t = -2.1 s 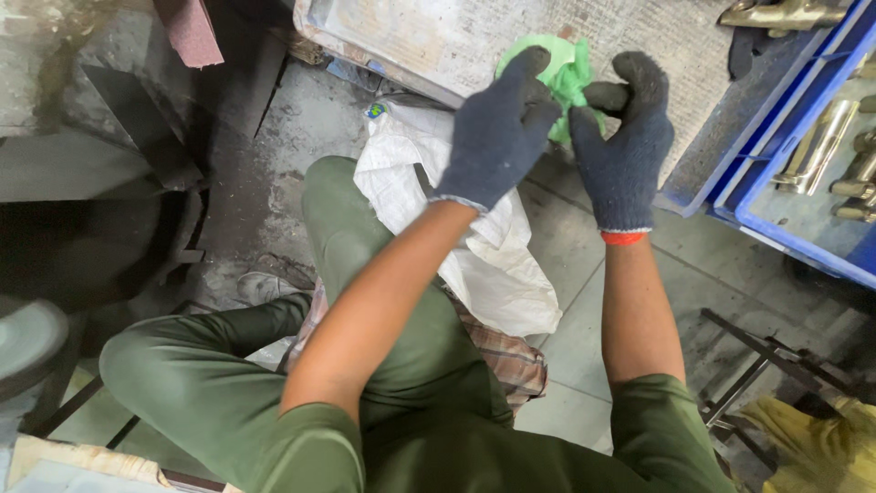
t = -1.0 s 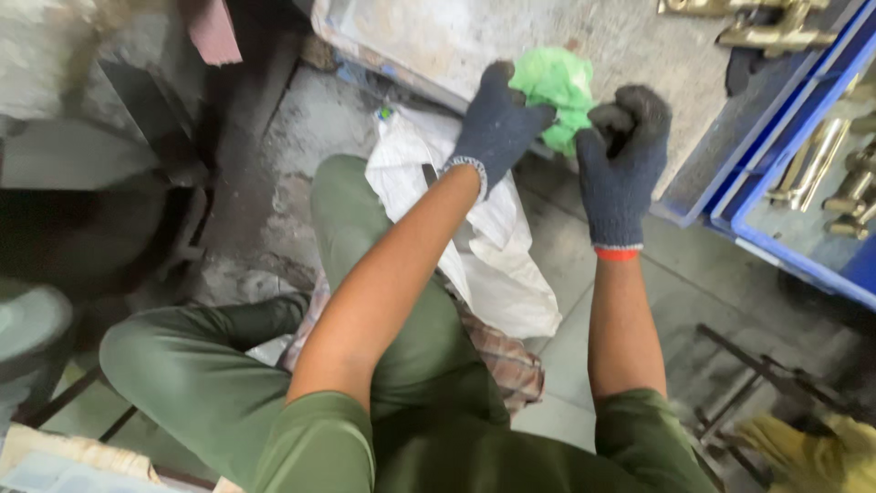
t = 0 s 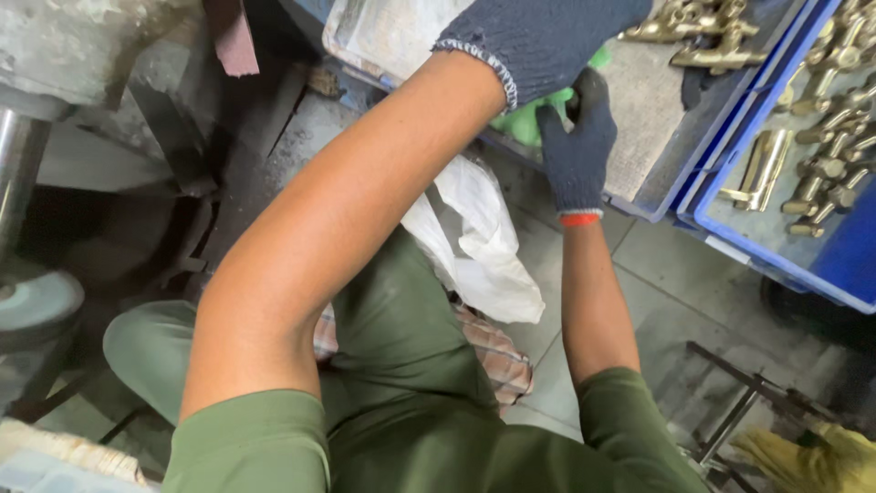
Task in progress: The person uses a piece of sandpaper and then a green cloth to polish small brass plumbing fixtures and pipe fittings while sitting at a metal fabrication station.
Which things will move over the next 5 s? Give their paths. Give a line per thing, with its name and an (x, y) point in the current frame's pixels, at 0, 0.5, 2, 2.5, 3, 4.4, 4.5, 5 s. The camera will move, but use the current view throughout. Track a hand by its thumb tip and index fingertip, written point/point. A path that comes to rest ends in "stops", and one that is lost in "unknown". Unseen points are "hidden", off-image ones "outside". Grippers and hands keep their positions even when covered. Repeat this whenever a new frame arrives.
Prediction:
right hand: (551, 110)/(579, 74) (600, 125)/(622, 74) (516, 388)/(434, 240) (326, 385)/(277, 279) (237, 411)/(185, 316) (207, 386)/(187, 301) (195, 366)/(174, 281) (240, 287)/(205, 259)

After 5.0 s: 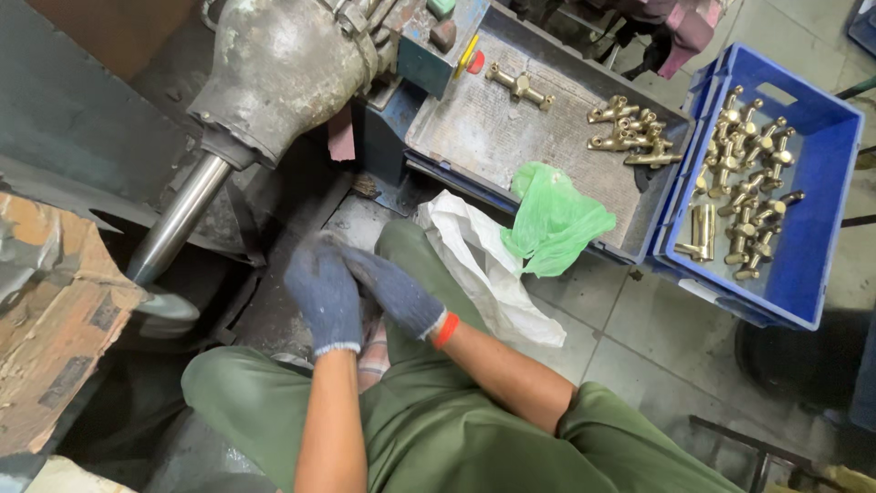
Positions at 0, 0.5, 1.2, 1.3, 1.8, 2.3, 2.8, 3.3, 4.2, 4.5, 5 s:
left hand: (319, 246)/(328, 237) (337, 269)/(342, 252) (405, 240)/(387, 205) (414, 241)/(398, 206) (373, 249)/(381, 207) (417, 220)/(427, 200) (412, 226)/(412, 203) (411, 228)/(399, 199) (354, 221)/(336, 195) (383, 214)/(367, 198) (370, 289)/(365, 280)
right hand: (360, 280)/(340, 254) (405, 234)/(378, 234) (407, 221)/(392, 207) (405, 210)/(396, 195) (413, 212)/(394, 192) (430, 168)/(421, 166) (409, 171)/(396, 157) (387, 148)/(376, 140) (384, 206)/(361, 203) (393, 207)/(390, 200) (422, 179)/(411, 181)

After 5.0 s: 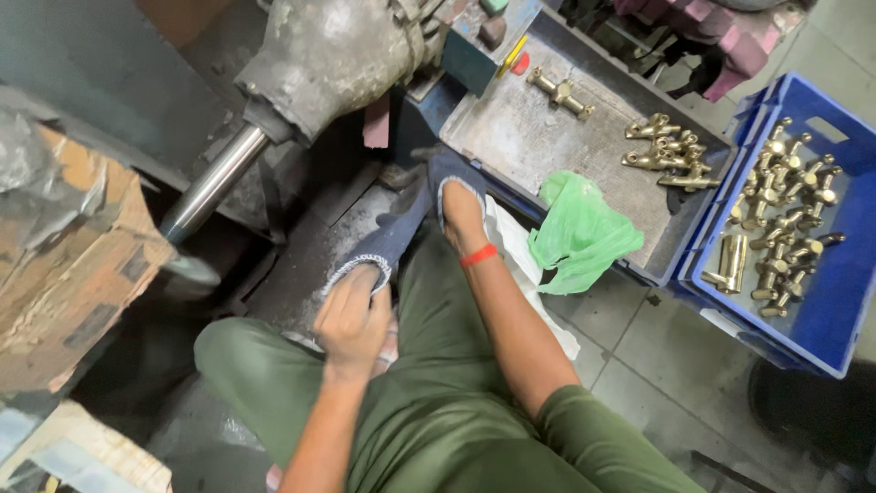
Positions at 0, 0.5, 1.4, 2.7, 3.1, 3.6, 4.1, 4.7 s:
green plastic bag: (582, 233) (582, 233) (582, 233) (600, 207) (625, 220) (637, 206) (653, 196) (637, 204)
pair of dark blue work gloves: (390, 236) (324, 228) (420, 212) (533, 269) stops
left hand: (384, 273)/(380, 263) (328, 223)/(306, 220) (383, 217)/(378, 198) (554, 237)/(562, 202) (606, 165)/(597, 165) (632, 178)/(622, 160) (626, 187)/(641, 151) (629, 170)/(618, 167)
right hand: (442, 169)/(430, 170) (421, 191)/(395, 199) (412, 313)/(395, 271) (616, 256)/(617, 248) (666, 233)/(673, 227) (657, 218)/(665, 205) (722, 214)/(736, 204) (695, 224)/(715, 215)

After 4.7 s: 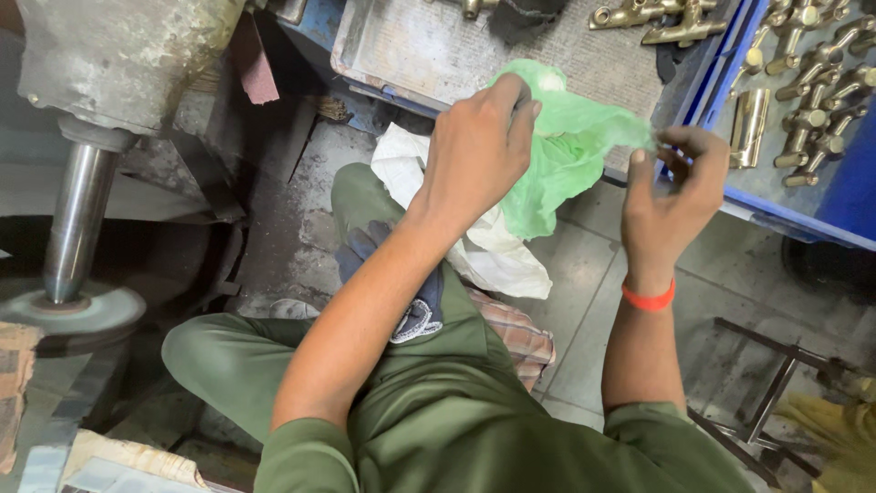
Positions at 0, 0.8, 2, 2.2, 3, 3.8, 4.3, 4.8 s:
green plastic bag: (561, 140) (511, 160) (551, 122) (545, 124) (555, 115) (550, 108) (557, 106) (564, 101)
left hand: (532, 103)/(517, 101) (421, 290)/(411, 261) (527, 121)/(526, 120) (472, 73)/(499, 77) (497, 97)/(500, 87) (497, 58)/(515, 71) (506, 45)/(523, 61) (514, 47)/(521, 71)
right hand: (641, 155)/(667, 140) (439, 310)/(437, 296) (626, 95)/(625, 71) (604, 85)/(593, 78) (613, 62)/(616, 49) (541, 109)/(544, 96) (567, 113)/(566, 94) (530, 102)/(528, 78)

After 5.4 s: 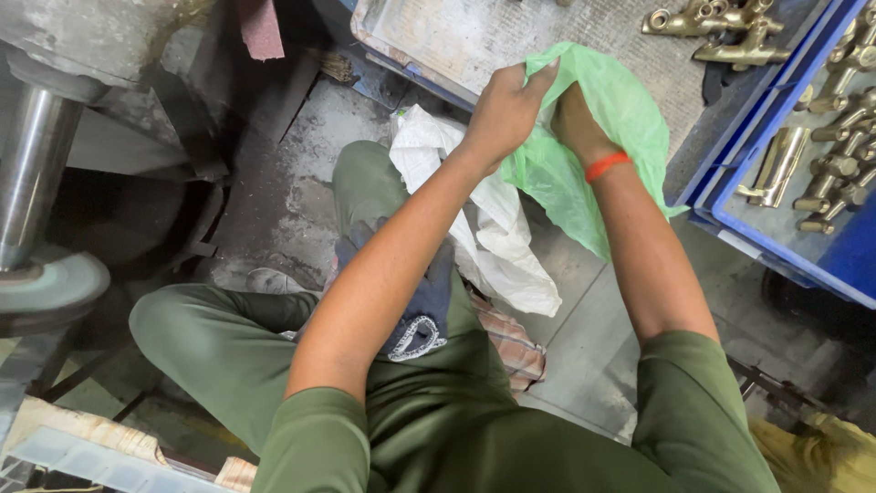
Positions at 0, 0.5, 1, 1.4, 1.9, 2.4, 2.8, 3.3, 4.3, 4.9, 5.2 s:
green plastic bag: (597, 126) (596, 116) (595, 119) (594, 117) (593, 118) (601, 119) (608, 121) (610, 128) (621, 127) (630, 135) (637, 134)
left hand: (555, 64)/(560, 76) (542, 54)/(554, 64) (538, 55)/(550, 70) (532, 56)/(544, 67) (542, 59)/(548, 73) (565, 54)/(570, 66) (571, 57)/(575, 60) (577, 67)/(579, 61) (591, 78)/(572, 89) (591, 81)/(562, 107) (594, 84)/(562, 108)
right hand: (554, 95)/(552, 67) (528, 99)/(541, 62) (542, 89)/(549, 64) (521, 99)/(525, 67) (582, 97)/(579, 73) (587, 104)/(597, 81) (615, 101)/(624, 75) (598, 132)/(596, 102) (620, 107)/(623, 85) (587, 124)/(590, 103) (581, 125)/(574, 78)

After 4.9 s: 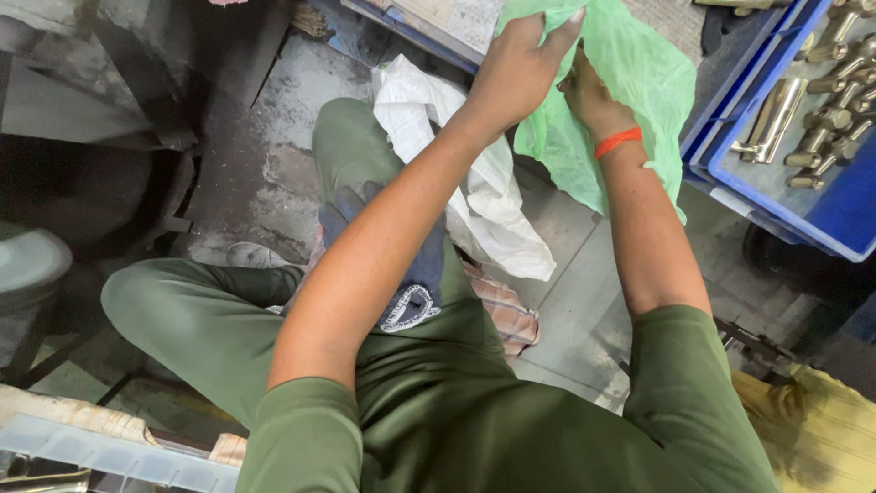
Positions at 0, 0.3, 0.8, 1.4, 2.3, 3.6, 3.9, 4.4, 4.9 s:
green plastic bag: (616, 89) (623, 87) (610, 92) (616, 94) (608, 87) (553, 98) stops
lump of white powder: hidden hidden hidden hidden hidden (576, 131) (581, 138) outside outside
left hand: (578, 17)/(546, 51) (580, 19)/(546, 52) (574, 17)/(557, 40) (576, 11)/(558, 33) (576, 9)/(569, 26) (278, 205)/(265, 177) (153, 291)/(136, 286) (179, 296)/(165, 292) (187, 292)/(174, 290)
right hand: (570, 83)/(574, 60) (564, 84)/(557, 32) (582, 85)/(581, 68) (572, 64)/(588, 23) (551, 78)/(586, 4) (579, 119)/(573, 106) (581, 123)/(574, 115) outside outside

